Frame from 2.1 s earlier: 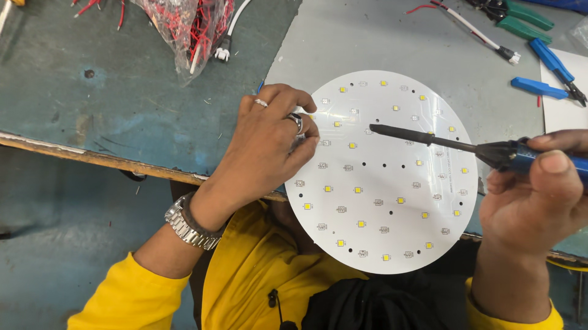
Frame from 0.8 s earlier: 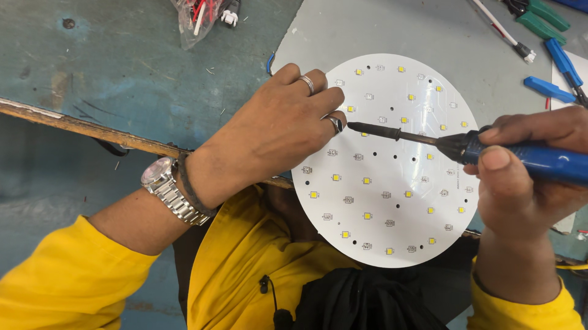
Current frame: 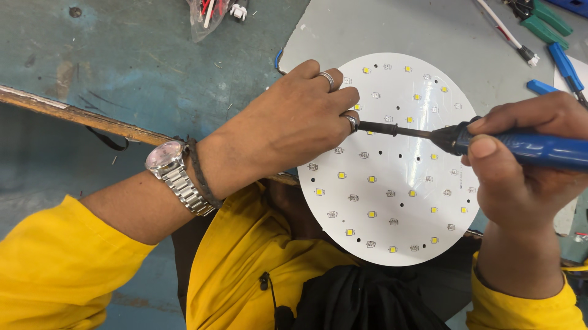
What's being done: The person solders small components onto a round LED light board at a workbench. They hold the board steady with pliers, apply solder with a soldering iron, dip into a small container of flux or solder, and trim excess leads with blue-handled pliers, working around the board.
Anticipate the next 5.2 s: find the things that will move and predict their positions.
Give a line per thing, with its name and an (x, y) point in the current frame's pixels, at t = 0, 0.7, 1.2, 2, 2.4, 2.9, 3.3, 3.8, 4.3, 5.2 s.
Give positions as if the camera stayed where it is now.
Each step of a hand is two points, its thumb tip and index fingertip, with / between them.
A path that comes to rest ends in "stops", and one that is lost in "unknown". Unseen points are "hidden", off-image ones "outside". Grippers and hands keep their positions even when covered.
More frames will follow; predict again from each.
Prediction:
blue soldering iron: (469, 140) (459, 143) (459, 152) (480, 148) (462, 153) (457, 149) (451, 147) (476, 142) outside outside
left hand: (331, 125)/(324, 129) (334, 128)/(324, 129) (336, 128)/(327, 127) (328, 120)/(336, 98) (328, 123)/(330, 91) (328, 123)/(333, 87) (328, 123)/(331, 87) (331, 123)/(331, 88) (312, 118)/(322, 81) (541, 91)/outside
right hand: (479, 135)/(494, 130) (460, 139)/(474, 135) (444, 146)/(464, 134) (488, 148)/(500, 142) (463, 151)/(480, 141) (453, 145)/(471, 134) (448, 145)/(464, 130) (481, 139)/(495, 134) outside outside

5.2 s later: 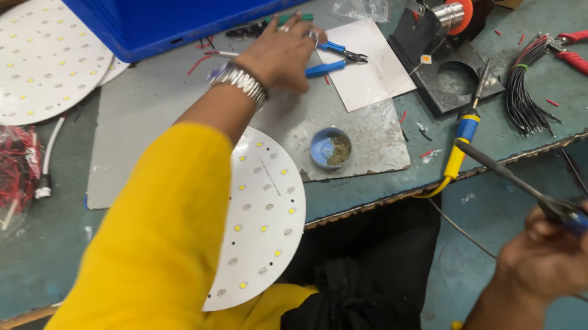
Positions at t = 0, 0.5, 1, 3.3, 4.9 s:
blue soldering iron: (556, 209) (539, 141) (531, 198) (449, 112) (518, 129)
blue-handled cutting pliers: (334, 58) (351, 98) (379, 167) hidden (26, 299)
right hand: outside/(558, 229) outside/(550, 218) (455, 181)/(496, 129) (432, 100)/(443, 105) (534, 118)/(512, 136)

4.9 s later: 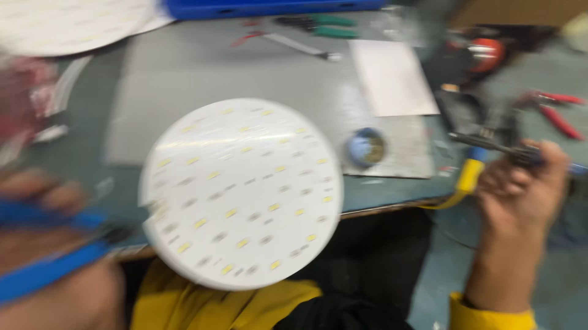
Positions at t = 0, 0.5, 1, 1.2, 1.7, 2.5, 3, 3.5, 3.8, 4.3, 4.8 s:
blue soldering iron: (528, 157) (402, 161) (377, 157) (367, 159) (301, 155) (249, 166) (237, 171) (247, 167) (246, 166) (242, 167) (241, 161)
blue-handled cutting pliers: (60, 243) (93, 188) (106, 167) (106, 165) (107, 164) (116, 146) (116, 146) (115, 146) (114, 146) (111, 146) (108, 145)
short piece of solder wire: hidden (139, 199) (144, 185) (145, 184) hidden hidden hidden hidden hidden hidden hidden
left hand: outside (56, 166)/(64, 137) (94, 158)/(86, 125) (95, 156)/(88, 125) (128, 136)/(116, 134) (137, 120)/(128, 122) (137, 120)/(130, 122) unknown
right hand: (542, 149)/(524, 161) (433, 165)/(418, 174) (411, 164)/(387, 160) (400, 160)/(381, 158) (314, 153)/(321, 150) (239, 168)/(247, 151) (224, 173)/(236, 157) (237, 167)/(246, 153) (238, 166)/(248, 151) (230, 168)/(239, 154) (231, 158)/(238, 147)

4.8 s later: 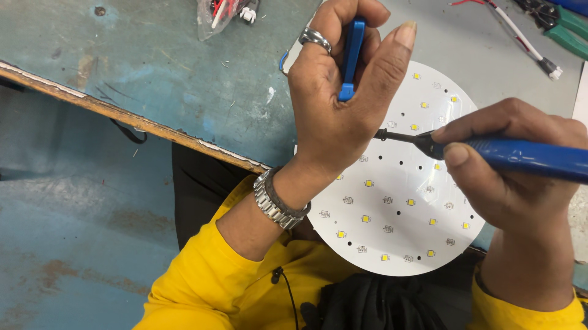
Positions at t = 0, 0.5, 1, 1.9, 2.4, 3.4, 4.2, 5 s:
blue soldering iron: (452, 148) (456, 145) (454, 143) (457, 148) (465, 143) (455, 148) (475, 143) (454, 144)
blue-handled cutting pliers: (351, 60) (351, 59) (344, 58) (342, 58) (338, 57) (338, 57) (338, 55) (286, 48)
left hand: (408, 37)/(383, 42) (406, 36)/(383, 38) (395, 37)/(376, 39) (388, 34)/(371, 32) (386, 33)/(367, 30) (388, 32)/(366, 28) (388, 29)/(367, 29) (325, 19)/(314, 28)
right hand: (447, 139)/(454, 129) (448, 135)/(454, 130) (453, 136)/(457, 126) (442, 138)/(444, 133) (464, 133)/(464, 124) (439, 137)/(443, 131) (477, 133)/(478, 133) (452, 136)/(453, 127)

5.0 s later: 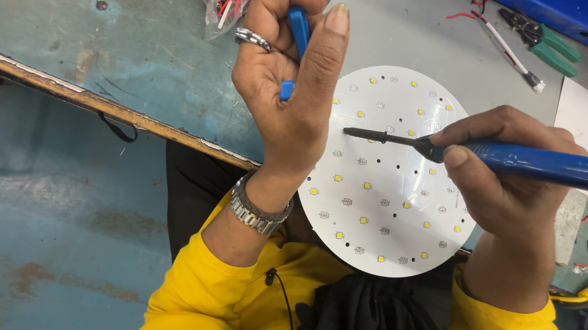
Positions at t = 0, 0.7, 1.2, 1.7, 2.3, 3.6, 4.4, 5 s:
blue soldering iron: (452, 150) (458, 149) (503, 152) outside outside outside outside outside
blue-handled cutting pliers: (297, 51) (301, 51) (326, 65) (331, 85) outside outside outside outside
small round blue flux container: hidden hidden hidden (524, 201) (524, 201) hidden (508, 232) (490, 225)
left hand: (336, 25)/(325, 34) (342, 22)/(329, 34) (372, 40)/(354, 36) (370, 54)/(357, 47) outside outside outside outside
right hand: (450, 142)/(450, 134) (460, 140)/(458, 136) (528, 161)/(519, 155) outside outside (508, 254)/outside (500, 255)/outside (486, 247)/(567, 293)

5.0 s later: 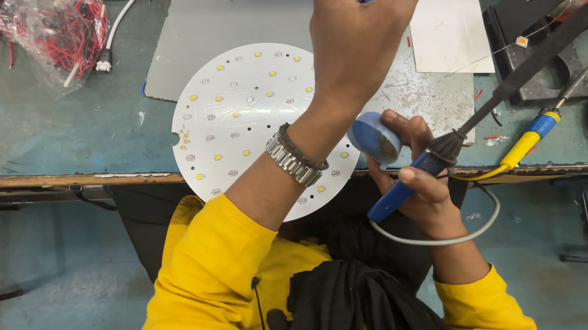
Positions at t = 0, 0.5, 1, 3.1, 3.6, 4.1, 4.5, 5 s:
blue soldering iron: (443, 151) (489, 115) (476, 98) outside (529, 91) (511, 88) (577, 74) (533, 65)
blue-handled cutting pliers: (360, 1) outside (358, 179) hidden hidden hidden (124, 139) (88, 64)
small round blue flux container: (375, 138) (389, 134) hidden (406, 126) stops
short piece of solder wire: hidden hidden hidden hidden hidden (149, 149) (146, 136) hidden
left hand: outside/(382, 14) outside/(383, 16) (426, 179)/(424, 120) unknown
right hand: (369, 158)/(400, 161) (376, 164)/(460, 133) (384, 162)/(470, 101) outside (543, 81)/(535, 86) (524, 76)/(519, 83) outside/(583, 63) (573, 77)/(557, 93)

